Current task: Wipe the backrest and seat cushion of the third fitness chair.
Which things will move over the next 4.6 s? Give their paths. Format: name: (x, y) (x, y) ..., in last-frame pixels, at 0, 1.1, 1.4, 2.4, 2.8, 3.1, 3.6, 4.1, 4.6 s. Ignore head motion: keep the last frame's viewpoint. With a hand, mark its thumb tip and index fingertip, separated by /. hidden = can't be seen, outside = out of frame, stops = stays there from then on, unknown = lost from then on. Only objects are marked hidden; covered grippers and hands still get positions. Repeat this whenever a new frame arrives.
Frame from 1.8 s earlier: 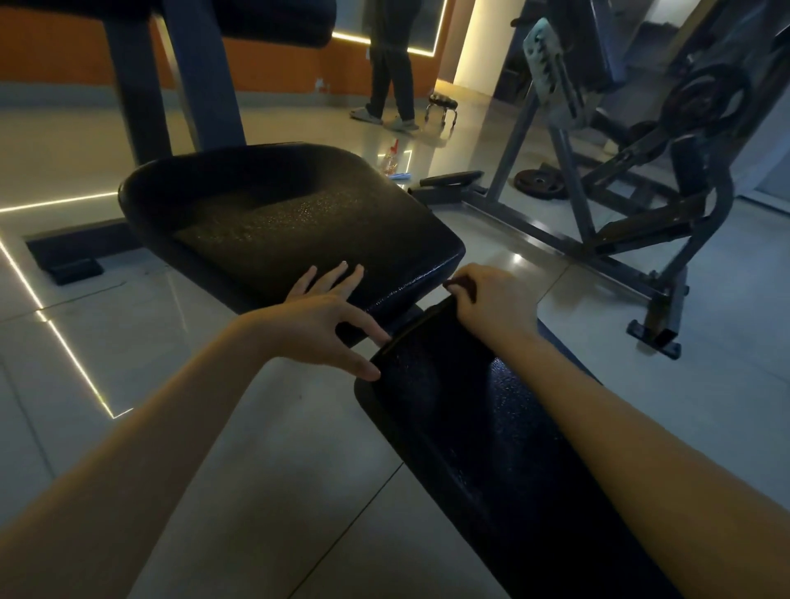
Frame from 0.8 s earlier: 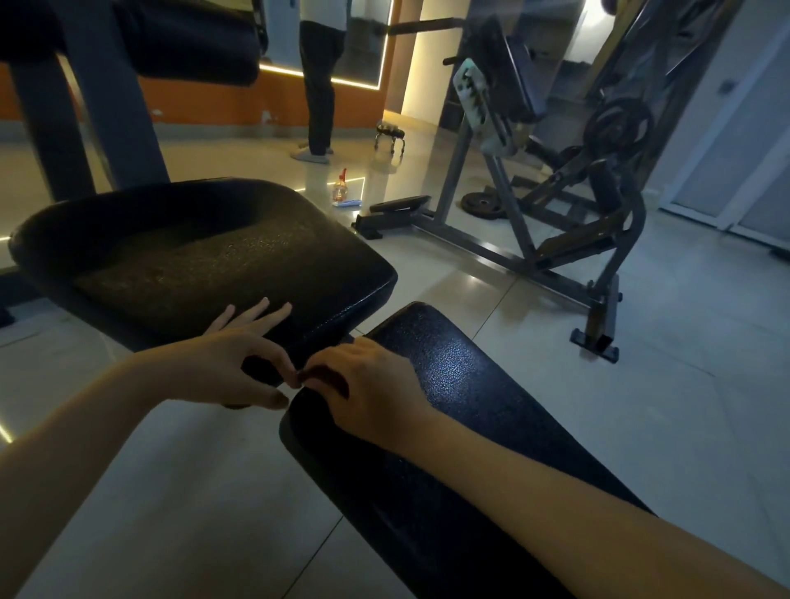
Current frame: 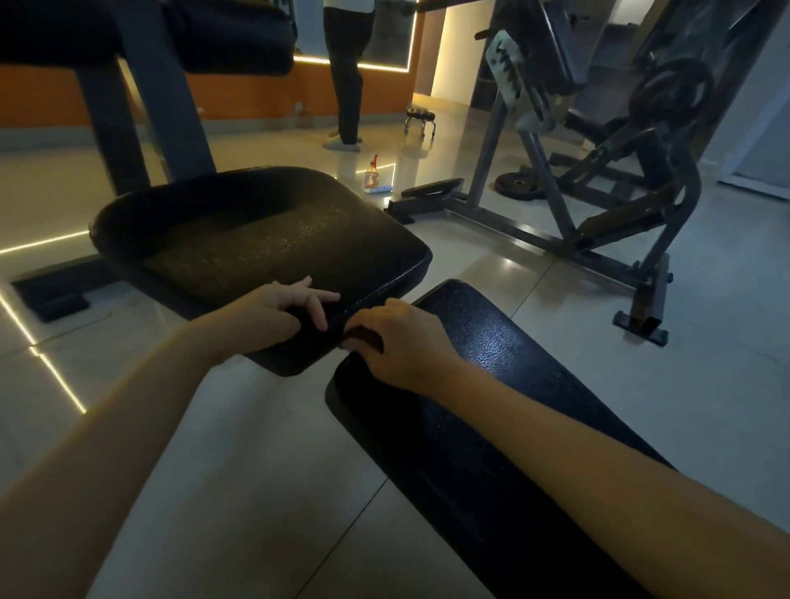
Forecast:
dark maroon cloth: (365, 337) (438, 521) outside outside outside outside outside outside (684, 518)
left hand: (292, 333)/(322, 333) (400, 429)/(416, 404) (434, 506)/(446, 459) (567, 562)/(576, 531) (581, 558)/(588, 530) (586, 563)/(590, 532) (577, 571)/(585, 541) (582, 571)/(588, 542) (593, 538)/(587, 478)
right hand: (344, 339)/(341, 327) (415, 525)/(410, 519) outside outside outside outside outside outside (664, 501)/(664, 490)

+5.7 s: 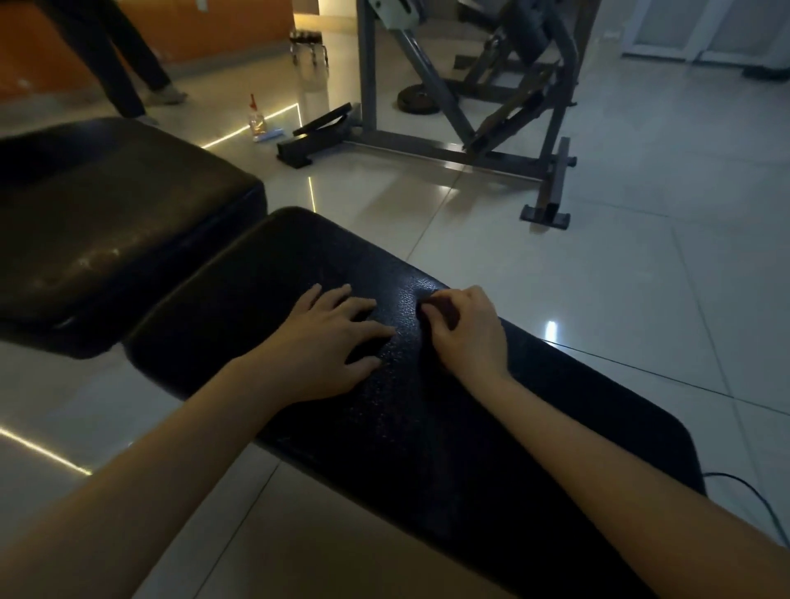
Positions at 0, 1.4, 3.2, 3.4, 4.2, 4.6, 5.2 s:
dark maroon cloth: (443, 310) (273, 316) outside outside hidden hidden hidden
left hand: (382, 357)/(398, 318) (248, 306)/(264, 269) outside outside unknown
right hand: (426, 300)/(430, 292) (244, 316)/(237, 302) outside outside unknown

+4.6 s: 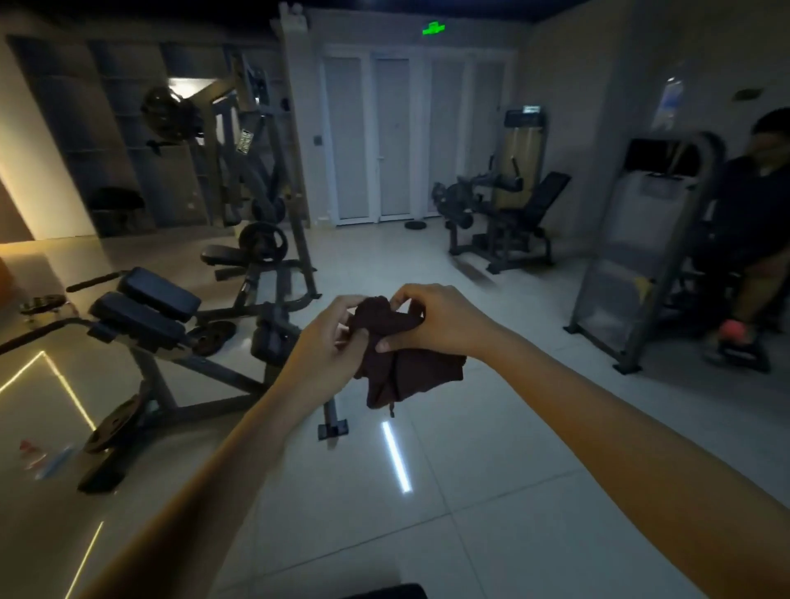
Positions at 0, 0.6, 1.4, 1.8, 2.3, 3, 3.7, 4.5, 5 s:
dark maroon cloth: (401, 356) (720, 437) outside hidden hidden hidden hidden hidden hidden
left hand: (363, 324)/(372, 300) (678, 405)/(683, 398) outside unknown
right hand: (375, 347)/(387, 311) (708, 427)/(740, 414) outside unknown

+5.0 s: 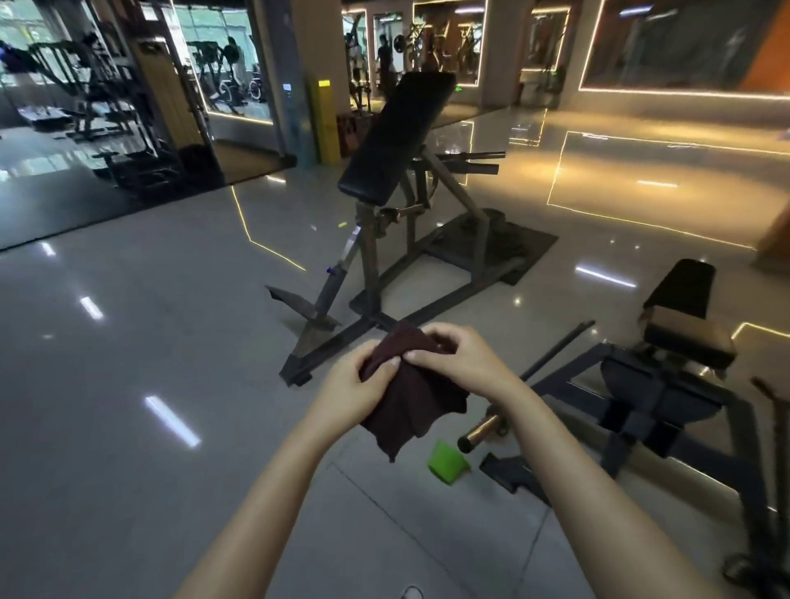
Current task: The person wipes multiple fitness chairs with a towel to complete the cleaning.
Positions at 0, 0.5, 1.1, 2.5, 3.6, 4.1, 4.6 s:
dark maroon cloth: (410, 389) (408, 273) (419, 242) (435, 395) (429, 408) (426, 417) (422, 437)
small green plastic bucket: (447, 462) (447, 462) (447, 462) (447, 462) (426, 441) (414, 428) (414, 428)
left hand: (394, 357)/(402, 353) (407, 250)/(413, 247) (424, 229)/(430, 228) (442, 385)/(445, 387) (437, 400)/(436, 401) (433, 410)/(435, 411) (421, 414)/(428, 413)
right hand: (405, 351)/(407, 345) (413, 250)/(415, 251) (427, 230)/(432, 237) (444, 401)/(441, 403) (419, 463)/(420, 455) (433, 408)/(436, 406) (429, 435)/(427, 430)

